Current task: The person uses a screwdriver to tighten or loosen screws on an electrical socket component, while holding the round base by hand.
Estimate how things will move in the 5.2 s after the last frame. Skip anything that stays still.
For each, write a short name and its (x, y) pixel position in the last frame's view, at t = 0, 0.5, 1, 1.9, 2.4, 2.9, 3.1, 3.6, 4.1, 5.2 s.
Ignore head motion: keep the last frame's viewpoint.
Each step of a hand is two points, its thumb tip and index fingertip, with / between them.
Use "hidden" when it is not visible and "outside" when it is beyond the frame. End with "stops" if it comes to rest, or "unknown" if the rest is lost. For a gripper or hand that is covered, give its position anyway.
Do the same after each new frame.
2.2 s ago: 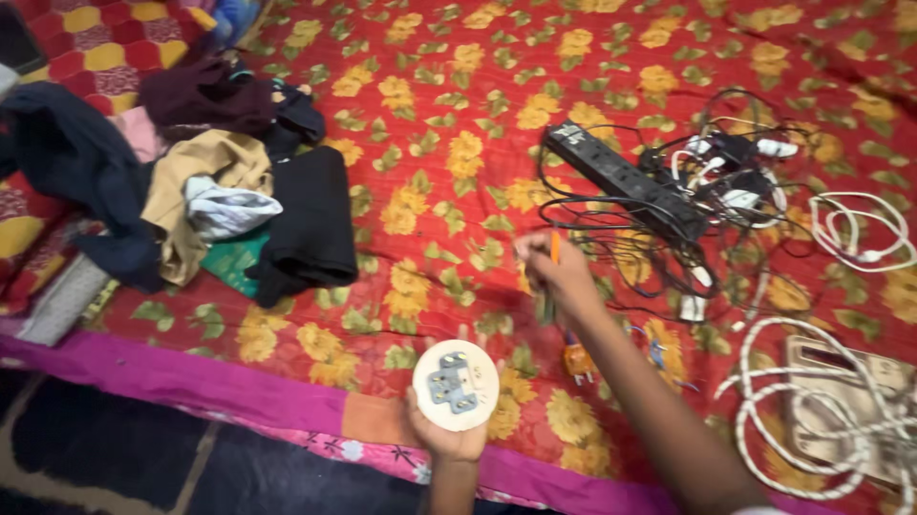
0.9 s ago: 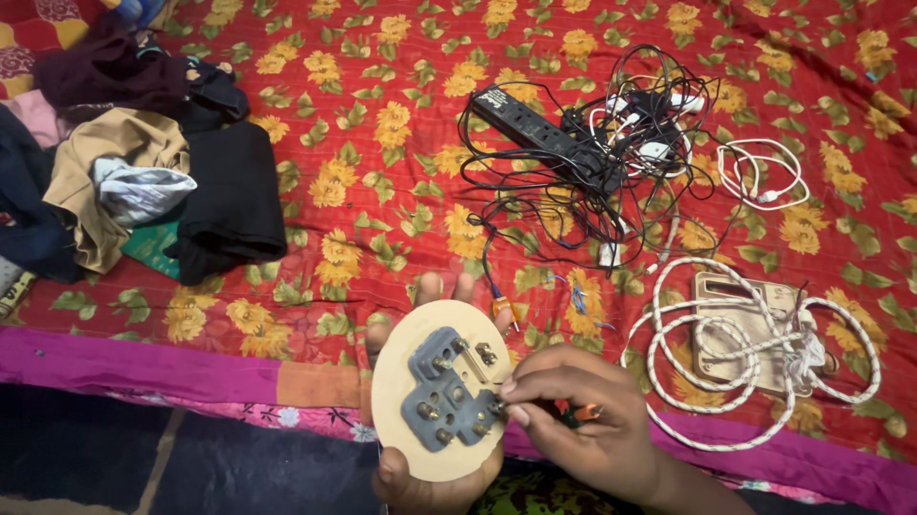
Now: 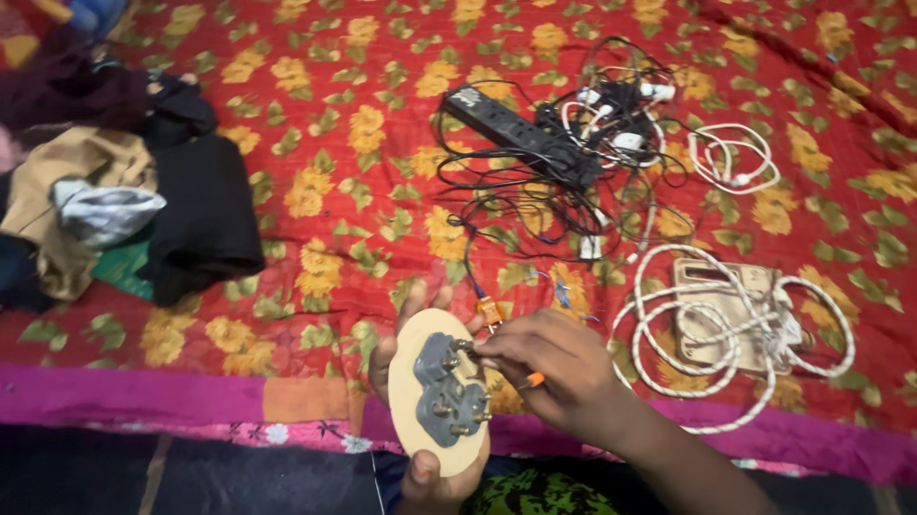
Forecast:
round cream socket plate: (438, 392) (462, 397) (444, 381) (456, 377) (466, 379) (463, 378) (464, 377) (466, 376) (469, 378) (482, 293)
orange and green screwdriver: (533, 381) (519, 366) (545, 372) (538, 366) (547, 374) (549, 376) (542, 380) (544, 375) (547, 370) (522, 300)
left hand: (426, 456)/(384, 334) (472, 473)/(424, 352) (412, 436)/(387, 319) (429, 424)/(414, 312) (444, 426)/(427, 315) (446, 426)/(425, 314) (450, 422)/(428, 314) (456, 420)/(432, 314) (466, 422)/(437, 317) (479, 301)/(472, 238)
right hand: (492, 363)/(482, 345) (485, 357)/(496, 361) (498, 358)/(493, 341) (505, 348)/(515, 353) (510, 354)/(519, 353) (514, 359)/(519, 351) (510, 359)/(516, 352) (510, 354)/(515, 350) (513, 353)/(516, 345) (515, 294)/(516, 283)

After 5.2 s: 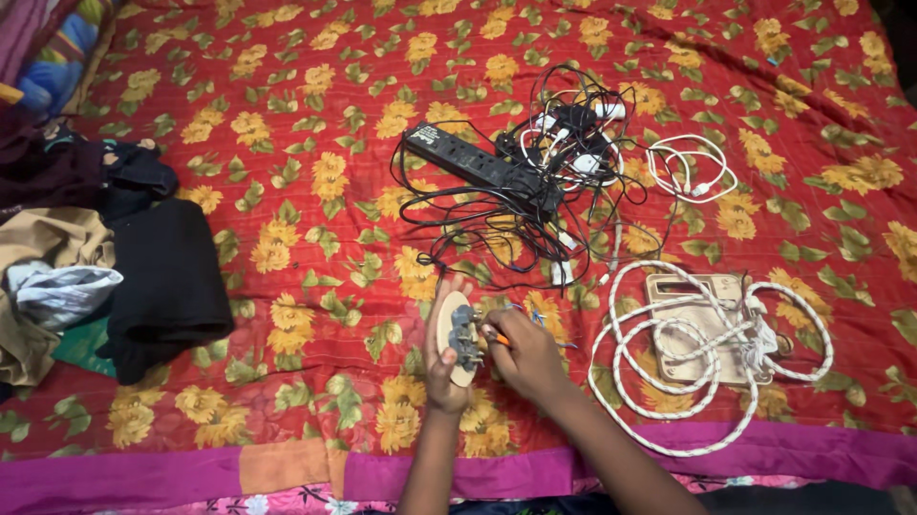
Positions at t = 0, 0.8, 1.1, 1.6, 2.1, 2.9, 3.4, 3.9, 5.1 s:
round cream socket plate: (457, 339) (371, 344) (363, 333) (475, 343) (488, 353) (475, 351) stops
orange and green screwdriver: (500, 339) (469, 287) (458, 270) (568, 313) (567, 315) (558, 328) (539, 334) (541, 314) (551, 332)
left hand: (453, 350)/(444, 281) (340, 369)/(347, 291) (326, 360)/(336, 284) (456, 369)/(451, 271) (486, 384)/(462, 280) (465, 379)/(445, 285) (472, 380)/(449, 285) (463, 376)/(448, 284) (459, 371)/(448, 286)
right hand: (492, 334)/(492, 322) (370, 273)/(367, 266) (425, 278)/(426, 270) (526, 315)/(524, 306) (521, 322)/(519, 314) (525, 314)/(512, 310) (507, 323)/(507, 316) (517, 302)/(508, 313) (512, 314)/(521, 321)

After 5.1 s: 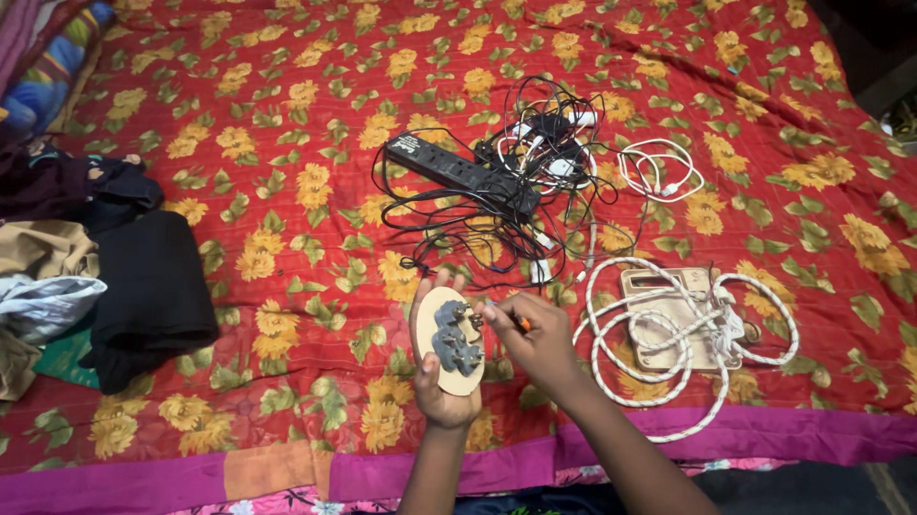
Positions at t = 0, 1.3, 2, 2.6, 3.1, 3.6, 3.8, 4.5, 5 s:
round cream socket plate: (450, 340) (459, 343) (466, 346) (470, 348) (478, 352) (458, 352) (463, 354) (422, 371) (402, 393)
orange and green screwdriver: (524, 325) (529, 327) (525, 335) (517, 324) (526, 331) (523, 346) (535, 350) (560, 438) (521, 400)
left hand: (432, 357)/(423, 281) (445, 359)/(435, 281) (459, 362)/(447, 285) (474, 366)/(455, 289) (499, 379)/(460, 297) (461, 376)/(432, 295) (466, 382)/(435, 296) (372, 405)/(387, 307) (347, 445)/(350, 326)
right hand: (487, 309)/(496, 315) (497, 322)/(495, 315) (496, 328)/(496, 320) (502, 319)/(502, 319) (499, 332)/(494, 323) (486, 341)/(485, 330) (494, 340)/(491, 326) (569, 383)/(549, 385) (548, 428)/(532, 390)

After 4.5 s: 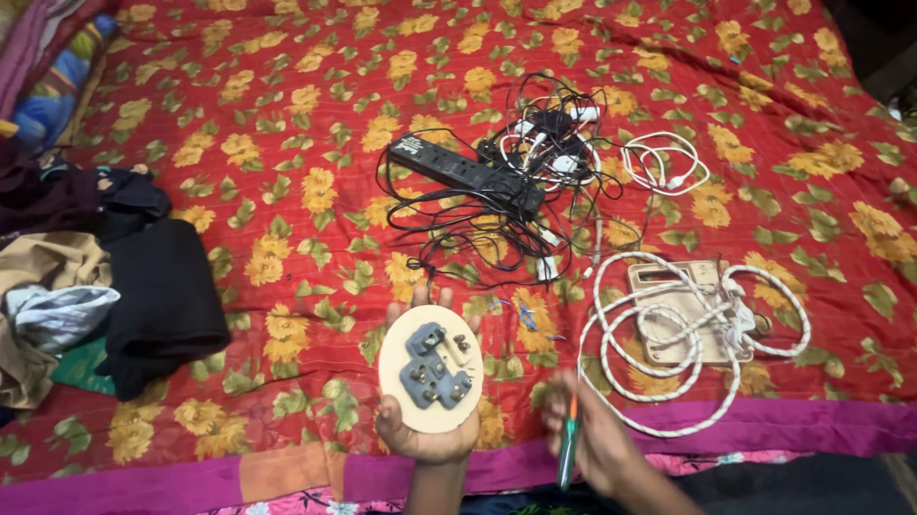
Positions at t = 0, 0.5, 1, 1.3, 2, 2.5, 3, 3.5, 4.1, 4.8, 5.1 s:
round cream socket plate: (431, 368) (412, 390) (412, 403) (414, 405) (414, 409) (415, 398) (418, 399) (405, 408) (439, 420) (426, 431) (442, 426)
orange and green screwdriver: (569, 433) (530, 395) (500, 384) (502, 384) (495, 380) (486, 378) (490, 382) (535, 379) (506, 383) (525, 406) (528, 383)
left hand: (383, 402)/(395, 305) (359, 441)/(359, 324) (380, 465)/(363, 337) (382, 467)/(367, 337) (412, 464)/(385, 337) (435, 441)/(413, 330) (437, 439)/(421, 336) (389, 460)/(374, 339) (426, 480)/(410, 349) (393, 501)/(379, 366) (420, 500)/(399, 365)
right hand: (578, 379)/(557, 381) (557, 422)/(540, 385) (534, 412)/(508, 378) (538, 410)/(513, 379) (548, 403)/(513, 363) (512, 401)/(499, 368) (500, 398)/(493, 377) (520, 391)/(519, 368) (493, 393)/(495, 375) (529, 415)/(522, 392) (503, 399)/(505, 380)

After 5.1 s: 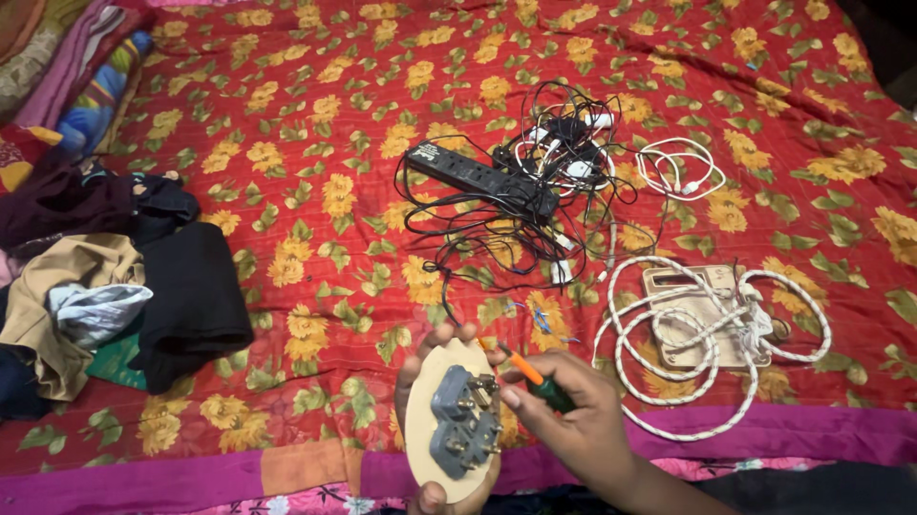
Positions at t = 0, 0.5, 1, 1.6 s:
round cream socket plate: (453, 419) (457, 421) (467, 430) (435, 427)
orange and green screwdriver: (539, 381) (540, 407) (552, 388) (528, 394)
left hand: (431, 489)/(412, 361) (424, 480)/(425, 347) (438, 427)/(437, 365) (402, 499)/(386, 369)
right hand: (514, 397)/(515, 378) (513, 403)/(518, 387) (525, 401)/(522, 374) (547, 406)/(528, 374)

